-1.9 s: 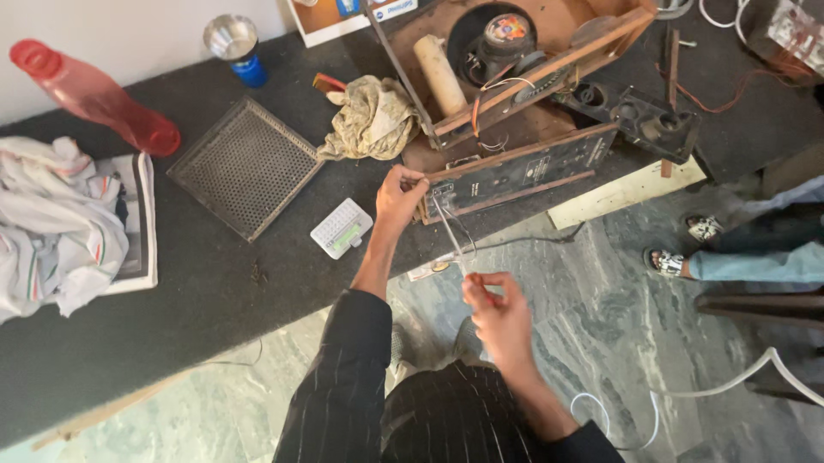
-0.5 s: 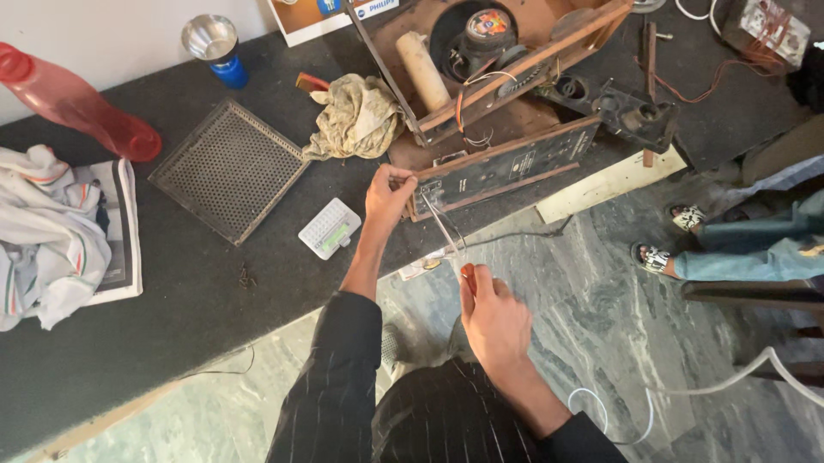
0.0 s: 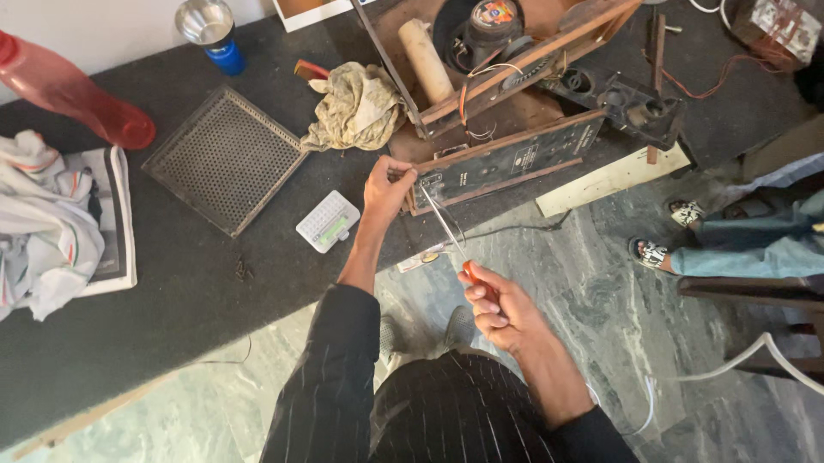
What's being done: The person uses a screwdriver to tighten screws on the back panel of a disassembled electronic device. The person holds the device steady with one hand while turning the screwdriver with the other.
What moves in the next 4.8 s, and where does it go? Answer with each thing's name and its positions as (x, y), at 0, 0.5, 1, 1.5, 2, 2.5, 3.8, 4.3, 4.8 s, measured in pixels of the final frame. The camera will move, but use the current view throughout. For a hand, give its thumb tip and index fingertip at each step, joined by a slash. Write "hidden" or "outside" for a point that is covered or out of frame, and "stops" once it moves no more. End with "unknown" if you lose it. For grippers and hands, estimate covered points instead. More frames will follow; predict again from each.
right hand: (476, 266)/(465, 279) (462, 269)/(472, 263) (475, 265)/(471, 275) (458, 270)/(472, 265) (474, 270)/(461, 283) (460, 272)/(477, 281) (463, 269)/(480, 279) (473, 266)/(475, 294) (465, 271)/(460, 292)

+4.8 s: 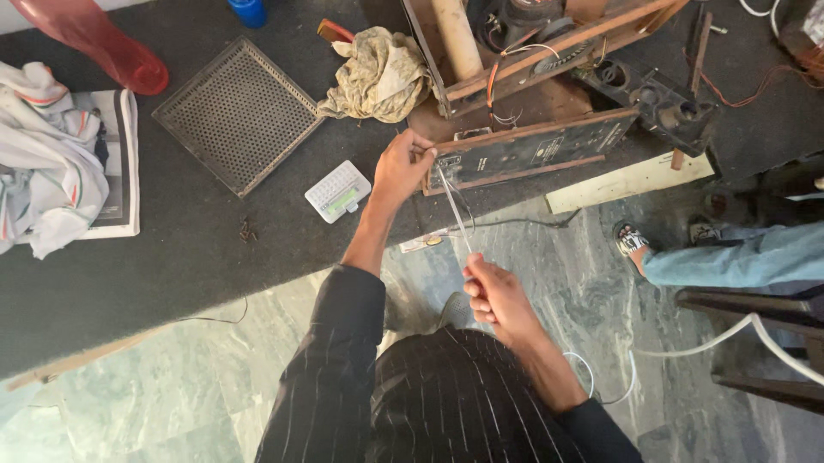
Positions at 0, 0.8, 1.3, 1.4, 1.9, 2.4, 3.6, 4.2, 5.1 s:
left hand: (434, 153)/(425, 147) (432, 155)/(424, 152) (429, 155)/(421, 152) (427, 155)/(420, 150) (432, 173)/(427, 144) (426, 163)/(426, 143) (424, 149)/(427, 147) (423, 148)/(428, 147) (435, 147)/(427, 147)
right hand: (476, 259)/(468, 279) (477, 258)/(479, 286) (484, 252)/(482, 275) (482, 253)/(479, 274) (466, 257)/(457, 277) (468, 264)/(464, 271) (465, 263)/(461, 276) (460, 266)/(460, 267) (470, 256)/(472, 253)

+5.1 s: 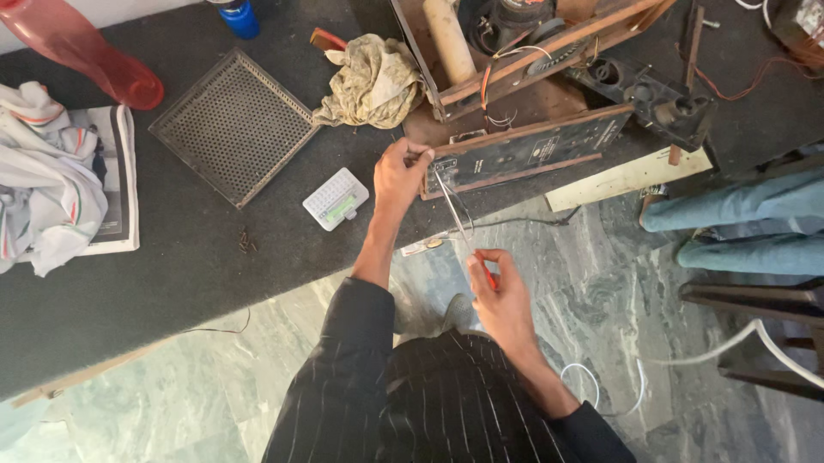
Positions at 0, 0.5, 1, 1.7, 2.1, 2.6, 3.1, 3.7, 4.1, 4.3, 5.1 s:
right hand: (468, 260)/(470, 256) (472, 259)/(472, 262) (468, 262)/(479, 271) (468, 259)/(471, 287) (479, 250)/(475, 279) (460, 263)/(477, 266) (470, 261)/(481, 276) (478, 254)/(473, 271) (468, 263)/(481, 261) (468, 259)/(483, 264) (466, 265)/(488, 256)

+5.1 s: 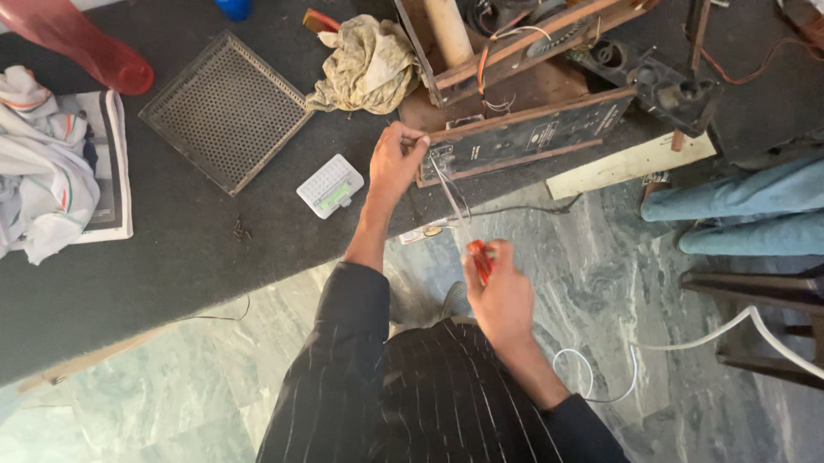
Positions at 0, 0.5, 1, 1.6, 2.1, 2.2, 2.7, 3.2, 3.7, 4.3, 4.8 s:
right hand: (469, 258)/(491, 249) (481, 242)/(476, 255) (464, 258)/(473, 242) (485, 243)/(476, 248) (464, 252)/(478, 241) (461, 249)/(475, 239) (476, 244)/(466, 249) (465, 251)/(473, 247) (456, 257)/(477, 242) (479, 242)/(470, 246) (456, 246)/(468, 237)

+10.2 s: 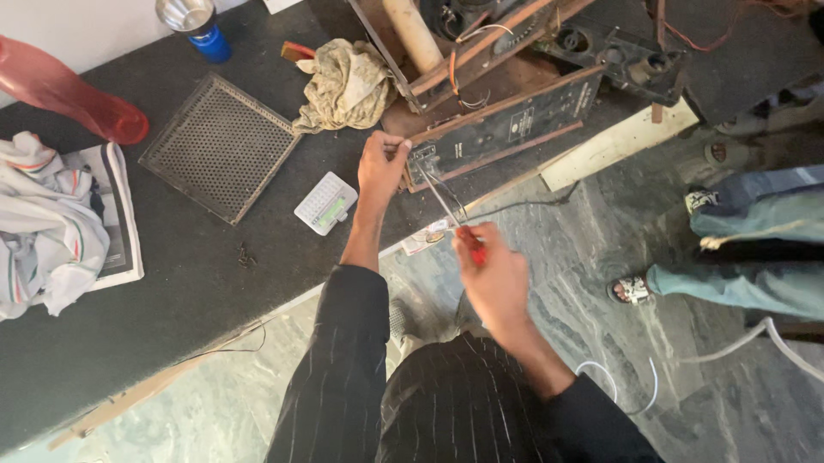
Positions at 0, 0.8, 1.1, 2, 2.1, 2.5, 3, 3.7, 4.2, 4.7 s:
right hand: (460, 239)/(470, 230) (455, 242)/(466, 235) (460, 240)/(466, 241) (466, 233)/(468, 241) (456, 243)/(472, 233) (465, 239)/(469, 241) (461, 257)/(472, 240) (470, 243)/(475, 243) stops

